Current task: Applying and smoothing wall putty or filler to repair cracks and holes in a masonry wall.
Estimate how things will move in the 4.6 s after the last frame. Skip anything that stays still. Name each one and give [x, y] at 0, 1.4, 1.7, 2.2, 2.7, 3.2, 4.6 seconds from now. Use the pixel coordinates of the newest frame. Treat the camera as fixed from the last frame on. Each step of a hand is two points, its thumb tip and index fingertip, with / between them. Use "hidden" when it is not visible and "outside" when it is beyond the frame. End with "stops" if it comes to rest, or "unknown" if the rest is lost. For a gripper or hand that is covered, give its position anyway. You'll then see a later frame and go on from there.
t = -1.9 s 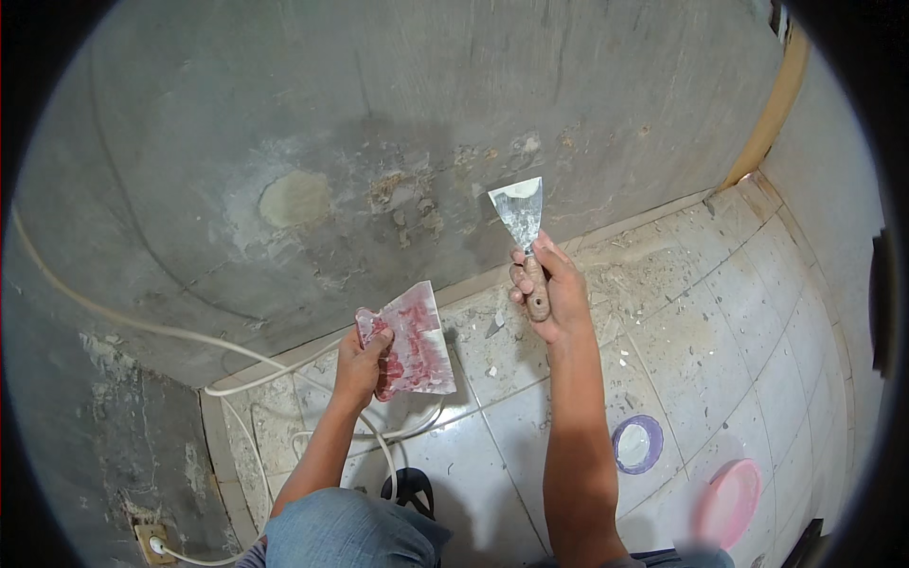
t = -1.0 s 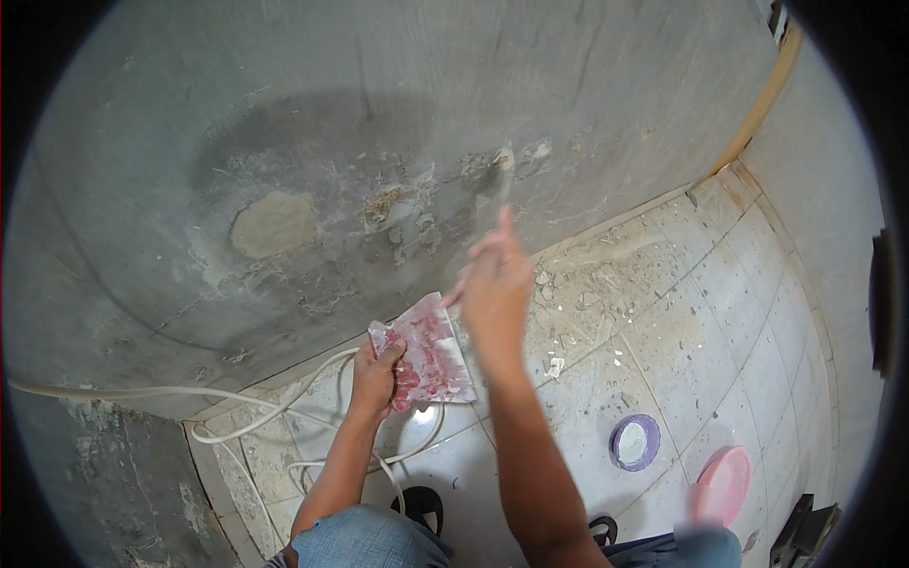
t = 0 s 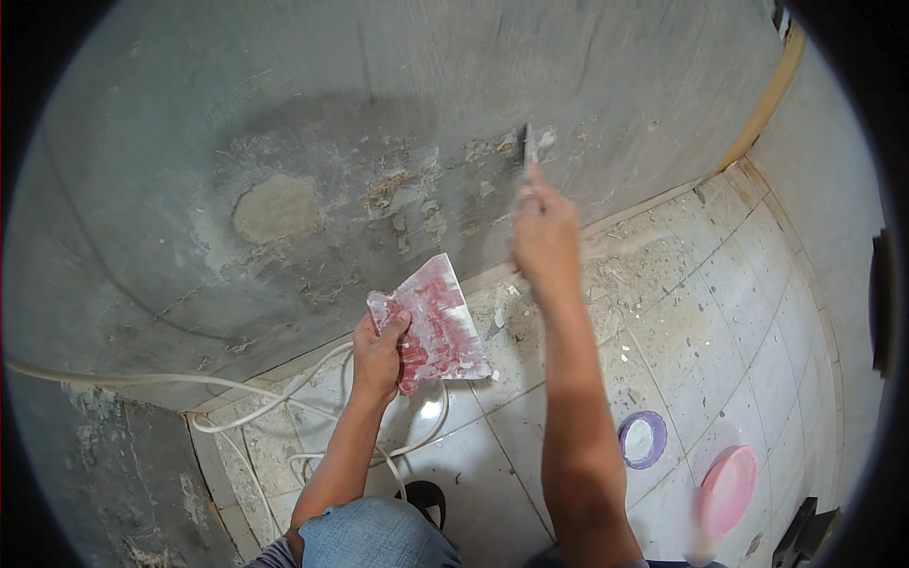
metal putty knife with wooden handle: [530, 162] [518, 381] [504, 365] [495, 327] [494, 196] [418, 202] [664, 387]
red plastic putty spreader: [432, 327] [435, 310] [429, 317] [458, 361] [399, 343] [393, 367] [441, 360]
left hand: [400, 314]/[402, 314] [410, 308]/[414, 307] [415, 320]/[421, 323] [446, 356]/[446, 352] [380, 334]/[381, 339] [381, 333]/[386, 336] [424, 339]/[428, 340]
right hand: [520, 199]/[521, 175] [526, 366]/[505, 365] [511, 354]/[494, 348] [508, 316]/[490, 308] [480, 211]/[497, 194] [417, 248]/[425, 211] [664, 388]/[649, 387]

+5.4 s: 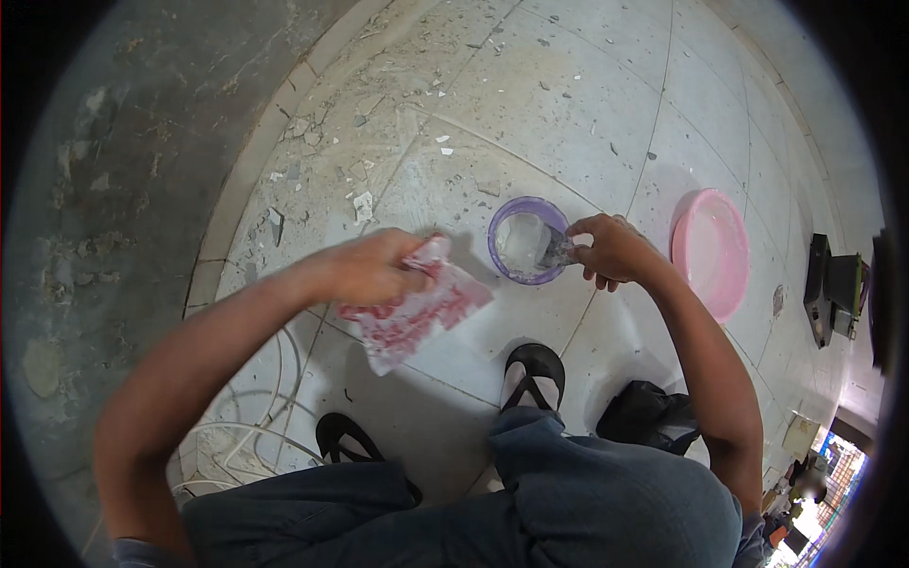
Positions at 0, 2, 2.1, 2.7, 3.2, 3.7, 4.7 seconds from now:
metal putty knife with wooden handle: [565, 251] [572, 259] [572, 259] [581, 288] [557, 277] [557, 268] [255, 51]
red plastic putty spreader: [415, 305] [472, 221] [470, 219] [426, 155] [419, 139] [434, 161] [415, 240]
left hand: [428, 282]/[425, 285] [453, 181]/[467, 178] [449, 177]/[464, 175] [388, 119]/[401, 116] [386, 115]/[398, 111] [412, 134]/[420, 131] [386, 224]/[397, 217]
right hand: [579, 249]/[575, 241] [591, 281]/[576, 261] [594, 279]/[577, 261] [606, 284]/[576, 292] [576, 270]/[544, 265] [574, 260]/[542, 253] [262, 29]/[254, 39]

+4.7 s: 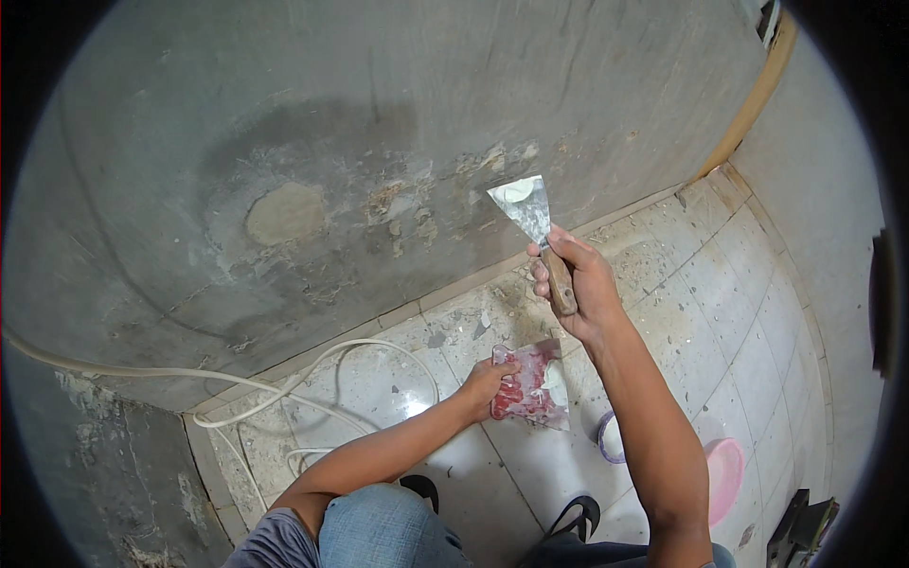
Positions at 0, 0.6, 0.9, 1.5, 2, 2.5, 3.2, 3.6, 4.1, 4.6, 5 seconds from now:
metal putty knife with wooden handle: [541, 241] [540, 206] [533, 143] [565, 217] [518, 191] [461, 239] [502, 192] [520, 210] [476, 180] [508, 283] [493, 283]
red plastic putty spreader: [530, 383] [535, 374] [546, 363] [495, 335] [475, 312] [448, 313] [454, 311] [451, 313] [448, 311] [429, 333] [423, 342]
left hand: [519, 365]/[525, 365] [523, 353]/[526, 354] [532, 344]/[538, 346] [477, 318]/[487, 321] [455, 297]/[458, 296] [434, 298]/[437, 297] [435, 298]/[437, 296] [428, 300]/[435, 300] [425, 298]/[433, 298] [411, 316]/[417, 315] [407, 323]/[413, 322]
right hand: [555, 238]/[539, 230] [547, 196]/[540, 198] [514, 130]/[512, 135] [571, 198]/[562, 205] [524, 194]/[525, 186] [475, 235]/[470, 224] [511, 191]/[506, 186] [525, 201]/[517, 192] [490, 197]/[491, 182] [516, 278]/[503, 270] [503, 278]/[491, 270]

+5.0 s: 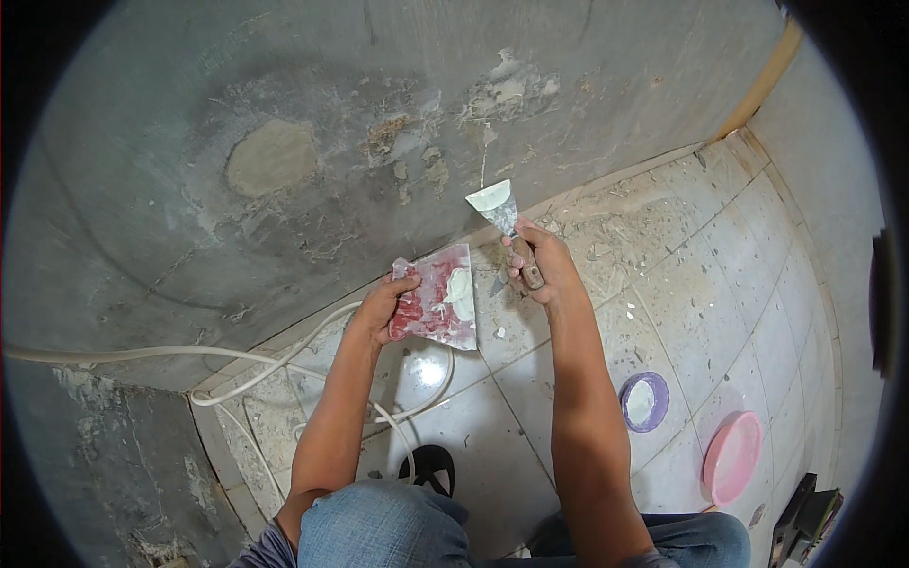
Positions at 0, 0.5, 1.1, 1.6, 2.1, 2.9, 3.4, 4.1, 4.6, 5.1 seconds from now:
metal putty knife with wooden handle: [511, 231] [503, 212] [508, 192] [500, 230] [502, 129] [497, 211] [496, 237] [531, 218] [526, 351] [533, 333]
red plastic putty spreader: [436, 298] [436, 294] [437, 296] [425, 302] [431, 300] [427, 302] [423, 301] [429, 290] [440, 283] [471, 321]
left hand: [418, 279]/[424, 277] [419, 272]/[424, 271] [420, 275]/[428, 273] [406, 283]/[410, 282] [412, 283]/[417, 282] [407, 280]/[414, 281] [404, 282]/[409, 282] [407, 278]/[414, 274] [420, 277]/[422, 268] [462, 304]/[461, 307]
right hand: [522, 226]/[508, 218] [507, 200]/[503, 202] [517, 179]/[496, 172] [508, 220]/[501, 218] [495, 123]/[485, 120] [506, 203]/[495, 207] [505, 227]/[497, 230] [536, 206]/[519, 207] [536, 342]/[518, 341] [537, 320]/[522, 320]

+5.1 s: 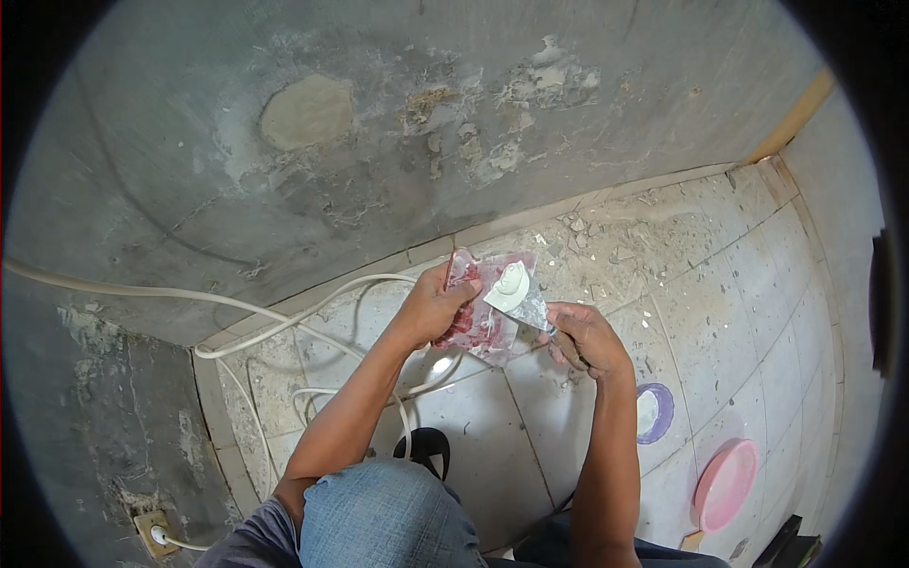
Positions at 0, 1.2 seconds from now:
metal putty knife with wooden handle: [545, 325] [452, 164]
red plastic putty spreader: [484, 305] [434, 278]
left hand: [477, 287]/[476, 290] [414, 256]/[420, 254]
right hand: [551, 312]/[536, 311] [456, 146]/[445, 144]

